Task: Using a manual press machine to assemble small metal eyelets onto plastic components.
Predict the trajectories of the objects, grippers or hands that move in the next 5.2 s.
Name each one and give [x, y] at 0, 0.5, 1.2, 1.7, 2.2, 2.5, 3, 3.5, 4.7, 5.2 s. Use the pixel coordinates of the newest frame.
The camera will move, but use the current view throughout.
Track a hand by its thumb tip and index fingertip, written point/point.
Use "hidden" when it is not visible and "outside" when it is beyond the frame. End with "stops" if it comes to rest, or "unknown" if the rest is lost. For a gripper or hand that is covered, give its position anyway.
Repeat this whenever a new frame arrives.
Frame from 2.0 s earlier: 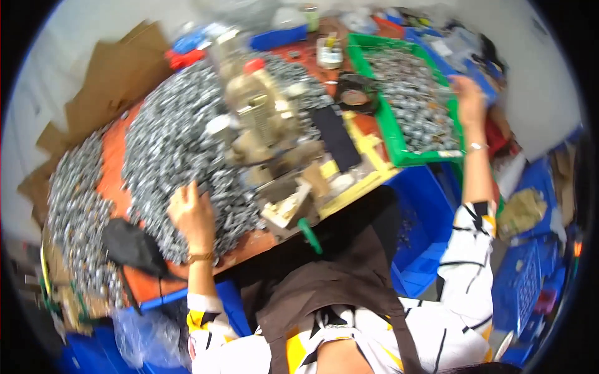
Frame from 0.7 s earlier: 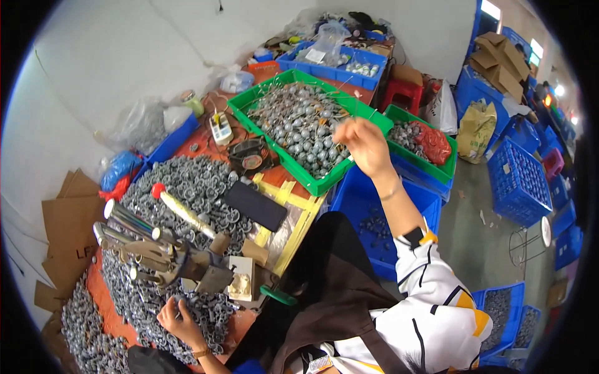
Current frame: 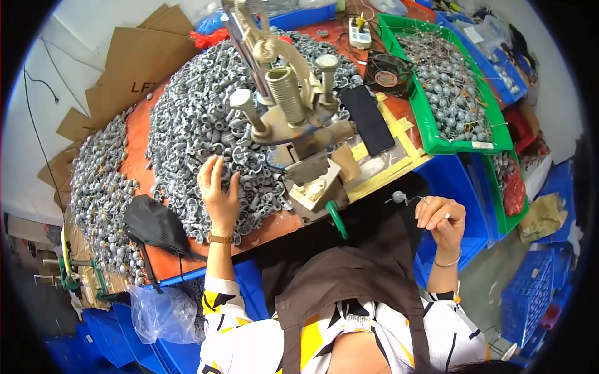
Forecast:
press lever with red knob: [294, 58] [294, 58] [294, 58] [294, 58] [294, 58] [294, 58] [294, 58] [294, 58] hidden [312, 42]
grey ball on thin wire: [399, 197] [396, 200] [384, 199] [385, 213] [373, 238] [354, 211] [318, 213] [326, 214] [320, 197] [349, 212]
grey plastic half shell: hidden [210, 177] [285, 188] [302, 193] [315, 189] [315, 189] [315, 189] [315, 189] hidden hidden
grey plastic half shell: hidden hidden hidden hidden hidden hidden [298, 201] [317, 210] [311, 192] [317, 187]
left hand: [235, 172]/[226, 157] [210, 183]/[202, 169] [269, 192]/[279, 183] [308, 195]/[298, 188] [256, 153]/[252, 138] [243, 143]/[243, 129] [294, 204]/[296, 192] [317, 219]/[313, 197] [311, 198]/[303, 192] [316, 197]/[311, 189]
right hand: [445, 225]/[432, 229] [401, 228]/[398, 232] [394, 231]/[392, 233] [388, 238]/[387, 239] [379, 220]/[378, 226] [362, 219]/[358, 223] [324, 216]/[332, 226] [328, 217]/[330, 223] [324, 198]/[328, 192] [318, 50]/[308, 44]

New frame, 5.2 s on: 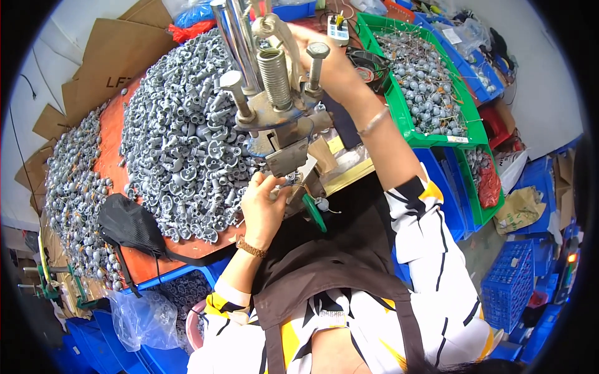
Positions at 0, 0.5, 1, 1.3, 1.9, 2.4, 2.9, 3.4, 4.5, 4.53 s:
press lever with red knob: [285, 36] [377, 172] [281, 65] stops
grey ball on thin wire: [322, 204] [317, 204] [311, 199] [410, 192] hidden hidden hidden hidden hidden hidden
grey ball on thin wire: hidden hidden hidden hidden hidden [433, 83] [383, 183] [367, 201] [293, 206] [296, 204]
grey plastic half shell: hidden hidden [304, 195] [409, 184] hidden hidden hidden hidden hidden hidden
grey plastic half shell: [288, 180] [285, 183] [304, 193] [407, 182] hidden hidden hidden hidden hidden hidden
left hand: [289, 190]/[283, 182] [285, 195]/[276, 182] [230, 174]/[216, 159] [211, 164]/[205, 149] [282, 188]/[278, 177] [283, 190]/[279, 175] [231, 174]/[222, 161] [204, 150]/[199, 136] [284, 211]/[290, 202] [283, 208]/[293, 203]
right hand: [292, 43]/[282, 37] [388, 179]/[392, 168] [320, 192]/[321, 186] [415, 189]/[417, 188] [431, 90]/[433, 92] [440, 76]/[437, 76] [438, 124]/[425, 124] [410, 171]/[399, 161] [296, 214]/[300, 202] [295, 216]/[299, 200]

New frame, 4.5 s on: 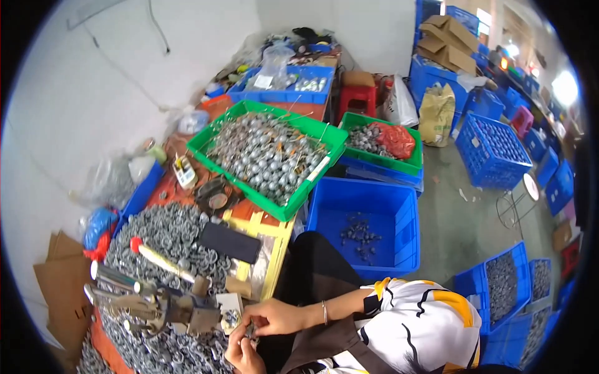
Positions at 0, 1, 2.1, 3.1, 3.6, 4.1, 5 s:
press lever with red knob: [163, 263] [163, 263] [163, 263] [162, 248] [162, 242] [142, 236] [190, 291]
grey ball on thin wire: [251, 327] [246, 331] hidden [245, 318] [271, 316] hidden hidden
grey plastic half shell: [249, 331] [248, 336] hidden [238, 317] [237, 315] hidden hidden
left hand: [246, 335]/[251, 327] [253, 339]/[244, 334] [235, 333]/[226, 326] [242, 324]/[235, 320] [243, 323]/[236, 319] [240, 322]/[233, 319] [232, 316]/[225, 319]
right hand: [257, 334]/[250, 324] [257, 331]/[243, 330] [242, 328]/[237, 319] [249, 318]/[245, 312] [161, 241]/[154, 245] [138, 255]/[147, 249] [178, 305]/[194, 299]

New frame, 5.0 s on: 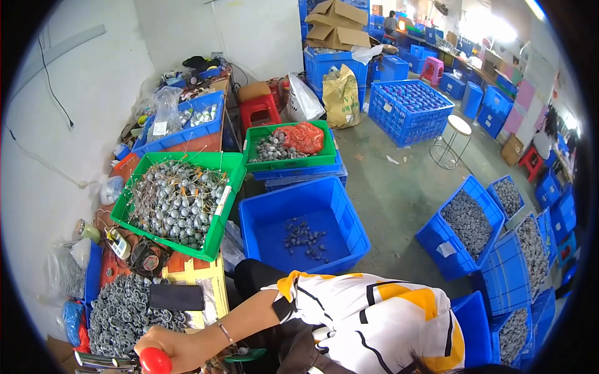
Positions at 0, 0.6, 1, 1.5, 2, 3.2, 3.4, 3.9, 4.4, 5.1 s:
press lever with red knob: [157, 357] [186, 329] [121, 338] stops
grey ball on thin wire: hidden hidden [227, 361] [265, 289] hidden hidden hidden hidden hidden hidden
grey ball on thin wire: hidden hidden hidden hidden hidden [164, 174] [160, 167] [155, 177] [212, 221] [229, 354]
grey plastic half shell: hidden hidden [224, 364] [239, 274] hidden hidden hidden hidden hidden hidden
left hand: [212, 366]/[209, 370] [221, 365]/[214, 364] [226, 368]/[214, 366] outside outside [216, 366]/[209, 364] [217, 366]/[209, 363] [227, 370]/[208, 367] outside outside
right hand: [148, 371]/[158, 363] [176, 368]/[163, 351] [230, 362]/[226, 353] [251, 270]/[254, 269] [251, 206]/[252, 207] [162, 145]/[158, 143] [159, 134]/[154, 134] [157, 140]/[151, 135] [181, 186]/[196, 195] [234, 348]/[234, 347]

